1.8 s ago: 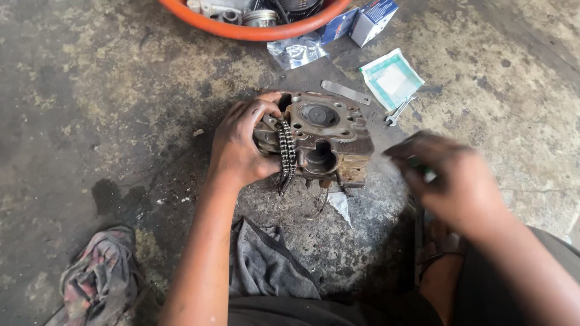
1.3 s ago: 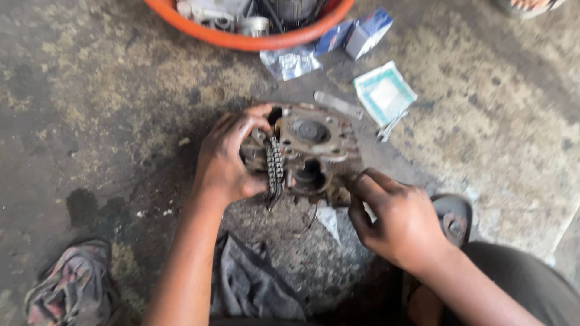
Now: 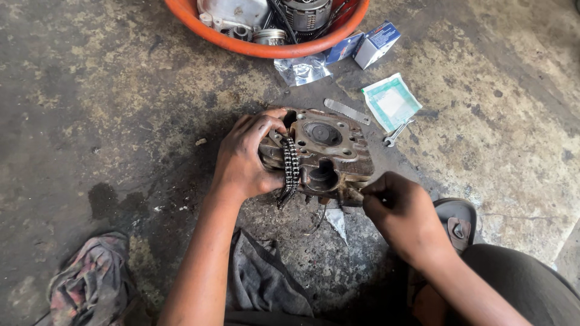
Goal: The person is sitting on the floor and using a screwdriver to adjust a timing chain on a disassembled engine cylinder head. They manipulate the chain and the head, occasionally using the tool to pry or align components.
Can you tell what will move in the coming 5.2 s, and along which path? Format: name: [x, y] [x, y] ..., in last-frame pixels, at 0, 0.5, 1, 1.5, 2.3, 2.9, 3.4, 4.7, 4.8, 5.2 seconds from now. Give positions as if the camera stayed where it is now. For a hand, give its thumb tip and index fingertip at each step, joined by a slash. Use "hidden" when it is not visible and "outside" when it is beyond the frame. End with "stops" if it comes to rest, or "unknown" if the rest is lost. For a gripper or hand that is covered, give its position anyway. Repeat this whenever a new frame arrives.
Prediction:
engine cylinder head with timing chain: [317, 154] [318, 154] [319, 156] [318, 156] [318, 156] [318, 156] [318, 157] [313, 166] [311, 166] [320, 155]
small thin screwdriver: [362, 193] [366, 188] [370, 188] [388, 191] [381, 193] [374, 191] [377, 195] hidden hidden [360, 205]
left hand: [297, 170]/[279, 133] [293, 170]/[279, 132] [294, 168]/[280, 132] [292, 169]/[278, 133] [295, 171]/[279, 132] [294, 172]/[280, 133] [294, 172]/[279, 133] [288, 183]/[275, 148] [288, 181]/[275, 147] [295, 173]/[280, 137]
right hand: [368, 201]/[369, 199] [370, 195]/[368, 202] [371, 190]/[373, 195] [379, 200]/[377, 185] [377, 202]/[373, 201] [378, 199]/[376, 192] [385, 205]/[381, 192] [527, 155]/[519, 148] [484, 178]/[471, 173] [361, 210]/[372, 215]

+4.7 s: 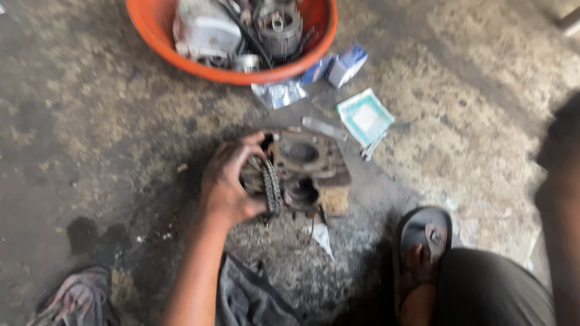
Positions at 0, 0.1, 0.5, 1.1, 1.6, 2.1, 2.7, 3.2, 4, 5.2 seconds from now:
engine cylinder head with timing chain: [296, 171] [295, 171] [302, 160] [303, 161] [305, 160] [313, 147] [323, 154] stops
small thin screwdriver: hidden hidden [346, 206] [348, 205] [349, 203] [374, 198] [402, 192] [394, 196] [387, 199] [387, 199]
left hand: [273, 190]/[258, 156] [273, 188]/[258, 155] [278, 180]/[261, 145] [278, 183]/[264, 149] [277, 180]/[264, 145] [303, 177]/[269, 148] [309, 182]/[285, 149] [311, 188]/[284, 146] [310, 191]/[282, 149] [317, 197]/[286, 154]
right hand: [505, 146]/[496, 140] [465, 171]/[452, 167] [346, 212]/[358, 216] [499, 134]/[484, 140] [355, 211]/[359, 210] [420, 162]/[421, 167] [411, 199]/[397, 184] [403, 202]/[395, 190] [401, 212]/[393, 197] [391, 208]/[391, 198]

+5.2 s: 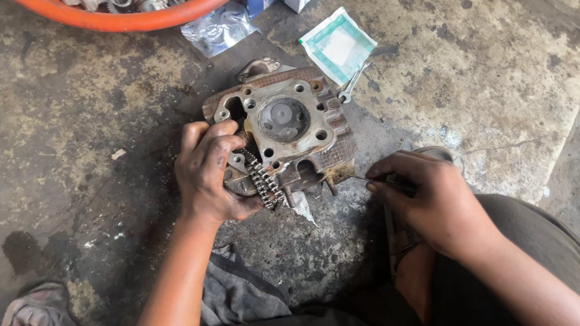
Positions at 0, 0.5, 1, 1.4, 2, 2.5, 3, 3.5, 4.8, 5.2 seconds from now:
engine cylinder head with timing chain: [281, 134] [289, 127] [297, 127] [293, 136] [292, 138] [293, 139] [290, 139] [293, 139] [287, 134] [282, 132]
small thin screwdriver: [370, 179] [361, 187] [349, 167] [356, 170] [351, 148] [361, 160] [376, 158] [356, 164] [358, 159] [378, 144]
left hand: [281, 194]/[237, 144] [285, 193]/[243, 145] [297, 192]/[254, 149] stops
right hand: [375, 190]/[374, 177] [370, 198]/[371, 188] [355, 180]/[358, 181] [356, 176]/[361, 173] [359, 151]/[358, 145] [364, 166]/[363, 166] [367, 161]/[366, 157] [359, 169]/[357, 162] [363, 165]/[358, 156] [382, 144]/[374, 133]

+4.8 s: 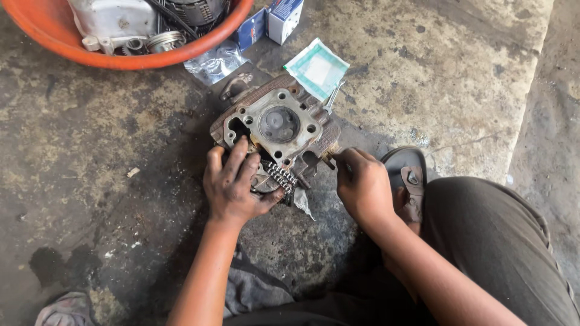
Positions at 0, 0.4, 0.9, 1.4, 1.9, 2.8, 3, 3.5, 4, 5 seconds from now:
engine cylinder head with timing chain: [275, 135] [271, 134] [271, 135] [270, 178] [320, 139] [320, 139] [320, 139] [306, 124] [311, 116] [293, 122]
small thin screwdriver: [337, 158] [354, 146] [350, 151] [525, 171] hidden hidden outside [371, 153] [353, 147] [348, 149]
left hand: [287, 185]/[255, 154] [288, 185]/[254, 154] [289, 189]/[255, 156] [272, 222]/[250, 189] outside/[77, 324] [272, 195]/[263, 182] [327, 169]/[316, 145] [328, 147]/[302, 119] [322, 146]/[304, 120] [315, 150]/[294, 124]
right hand: [341, 162]/[337, 156] [357, 146]/[350, 137] [347, 151]/[349, 139] [523, 180]/[520, 180] [549, 223]/[549, 216] outside outside/[558, 76] [369, 153]/[364, 149] [360, 152]/[353, 143] [354, 154]/[347, 146]

